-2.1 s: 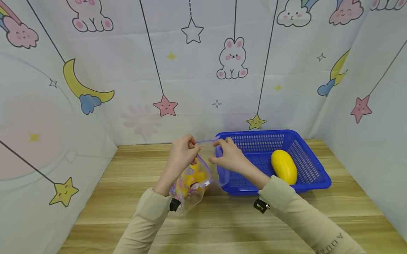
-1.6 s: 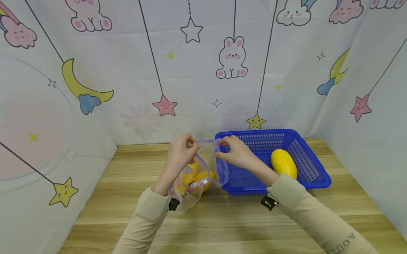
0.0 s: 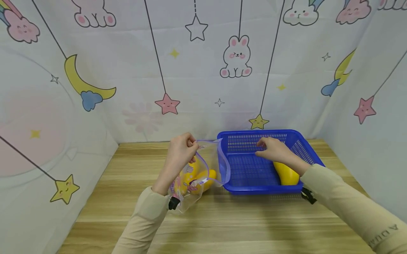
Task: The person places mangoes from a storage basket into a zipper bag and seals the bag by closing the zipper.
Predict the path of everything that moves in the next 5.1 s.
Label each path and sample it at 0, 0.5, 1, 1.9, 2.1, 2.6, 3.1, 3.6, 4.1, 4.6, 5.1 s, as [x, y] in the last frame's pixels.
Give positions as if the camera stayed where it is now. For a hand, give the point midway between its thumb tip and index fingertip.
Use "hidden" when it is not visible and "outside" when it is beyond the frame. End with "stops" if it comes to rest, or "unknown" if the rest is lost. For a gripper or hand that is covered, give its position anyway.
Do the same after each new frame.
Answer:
yellow mango: [287, 171] [287, 171] [287, 171] [287, 171] [287, 171] [286, 170] [285, 170] [286, 170] [284, 168] [282, 164] [276, 161]
right hand: [252, 150] [258, 152] [265, 154] [268, 156] [268, 156] [271, 159] [271, 160] [271, 160] [270, 156] [268, 151] [264, 147]

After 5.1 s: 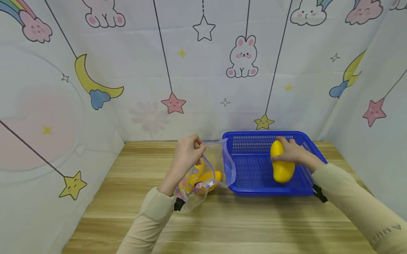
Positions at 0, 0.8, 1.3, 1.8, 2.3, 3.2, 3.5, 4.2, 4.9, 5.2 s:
yellow mango: [282, 162] [272, 159] [265, 160] [257, 158] [246, 153] [228, 158] [227, 159] [219, 160] [206, 165] [206, 165]
right hand: [269, 148] [264, 143] [258, 144] [253, 142] [244, 138] [225, 144] [223, 145] [218, 152] [217, 160] [220, 159]

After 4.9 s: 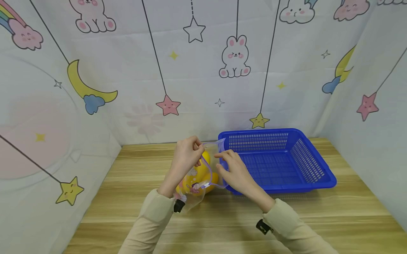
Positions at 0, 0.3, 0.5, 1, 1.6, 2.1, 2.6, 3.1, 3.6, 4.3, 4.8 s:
left hand: [200, 148] [200, 147] [199, 147] [199, 148] [198, 148] [198, 148] [194, 150] [193, 167] [198, 184] stops
right hand: [212, 160] [215, 159] [219, 155] [221, 142] [217, 142] stops

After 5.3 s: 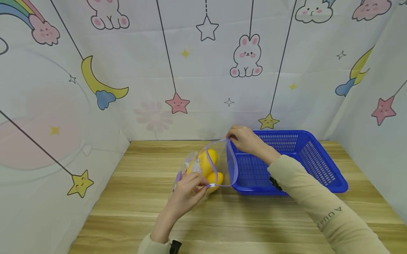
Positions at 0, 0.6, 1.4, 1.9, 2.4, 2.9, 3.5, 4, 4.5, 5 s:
clear zipper bag with purple seal: [207, 169] [206, 166] [203, 166] [201, 166] [200, 165] [199, 165] [198, 167] [198, 167] stops
yellow mango: [207, 162] [205, 161] [206, 160] [205, 160] [204, 160] [201, 160] [205, 164] [205, 165] [202, 167] [200, 167]
left hand: [204, 185] [197, 184] [182, 176] [173, 171] [167, 164] [161, 161] [156, 159] [155, 157] stops
right hand: [225, 138] [224, 136] [225, 134] [225, 135] [226, 137] [228, 140] [233, 143] [234, 144] [232, 145] [210, 144]

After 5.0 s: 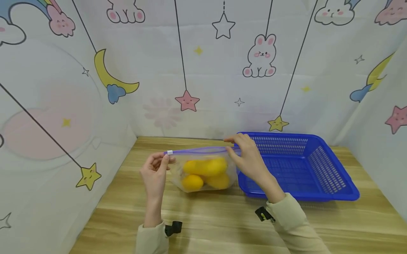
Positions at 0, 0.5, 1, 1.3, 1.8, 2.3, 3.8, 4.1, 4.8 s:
right hand: [222, 144] [199, 148] [179, 150] [172, 151] [166, 152] [168, 153] [173, 153] stops

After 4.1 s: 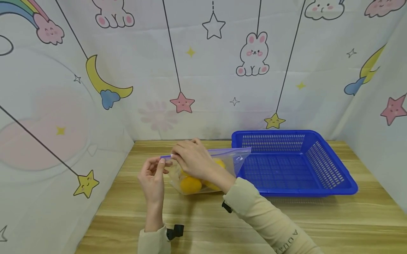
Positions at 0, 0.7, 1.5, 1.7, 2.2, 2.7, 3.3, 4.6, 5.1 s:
right hand: [169, 156] [172, 156] [177, 155] [177, 155] [180, 154] [183, 155] [185, 155] [192, 154] [194, 154]

